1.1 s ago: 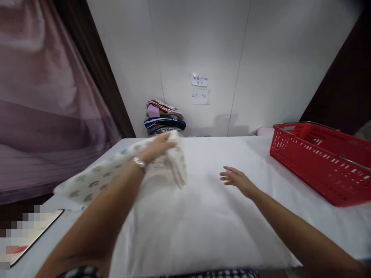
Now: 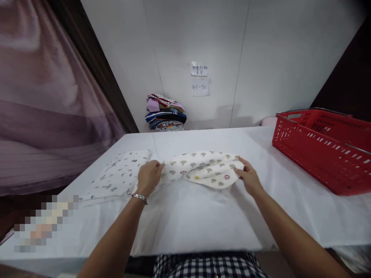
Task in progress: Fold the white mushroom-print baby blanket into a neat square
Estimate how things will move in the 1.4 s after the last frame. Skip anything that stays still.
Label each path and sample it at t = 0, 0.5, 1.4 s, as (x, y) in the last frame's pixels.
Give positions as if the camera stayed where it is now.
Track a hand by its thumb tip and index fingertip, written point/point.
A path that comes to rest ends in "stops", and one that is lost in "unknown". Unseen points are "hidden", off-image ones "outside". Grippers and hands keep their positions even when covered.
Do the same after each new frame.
white mushroom-print baby blanket: (194, 168) (208, 175) (205, 176)
left hand: (163, 164)/(160, 168) (187, 163)/(185, 161) (165, 165)/(162, 163)
right hand: (235, 169)/(238, 158) (264, 173)/(261, 170) (271, 159)/(271, 154)

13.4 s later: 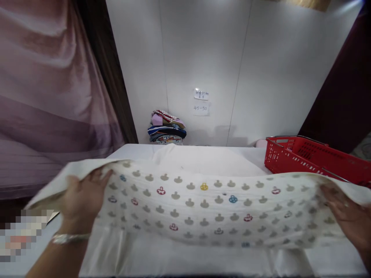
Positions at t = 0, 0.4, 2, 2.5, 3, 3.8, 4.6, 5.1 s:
white mushroom-print baby blanket: (200, 201) (199, 181) (191, 175) (191, 181) (179, 178) (175, 187) (175, 184) (173, 182)
left hand: (78, 174)/(100, 165) (130, 153)/(136, 152) (142, 199)/(153, 192) (161, 208)/(167, 201) (179, 188)/(183, 185) (164, 176)/(171, 176) (165, 171)/(168, 170) (174, 177)/(175, 172)

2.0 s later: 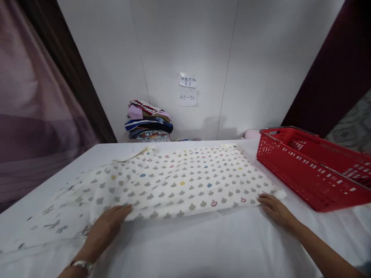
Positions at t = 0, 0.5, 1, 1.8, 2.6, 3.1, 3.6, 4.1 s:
white mushroom-print baby blanket: (180, 180) (179, 188) (162, 193) (160, 199) (161, 192) (157, 194) (160, 195) (160, 199)
left hand: (117, 220)/(133, 207) (143, 231)/(151, 218) (164, 205)/(169, 199) (145, 186)/(155, 183) (147, 179)/(151, 176) (158, 187)/(159, 180) (168, 207)/(178, 195) (186, 223)/(196, 213)
right hand: (263, 204)/(257, 199) (278, 198)/(276, 195) (196, 225)/(178, 218) (164, 206)/(161, 200) (158, 203)/(158, 192) (174, 187)/(174, 183) (184, 194)/(183, 189) (191, 201)/(188, 202)

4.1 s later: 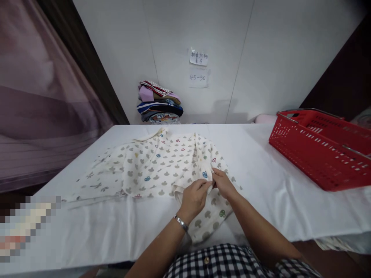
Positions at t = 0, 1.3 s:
left hand: (204, 189)/(212, 182) (223, 195)/(223, 179)
right hand: (208, 173)/(204, 174) (246, 151)/(242, 152)

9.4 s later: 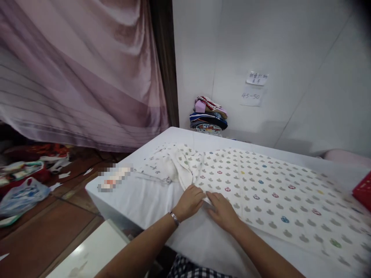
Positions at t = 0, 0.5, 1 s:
white mushroom-print baby blanket: (255, 192) (247, 189) (243, 185)
left hand: (203, 200)/(205, 200) (182, 186)/(187, 184) (175, 166)/(181, 166)
right hand: (210, 209)/(205, 197) (206, 203)/(204, 209) (208, 202)/(209, 209)

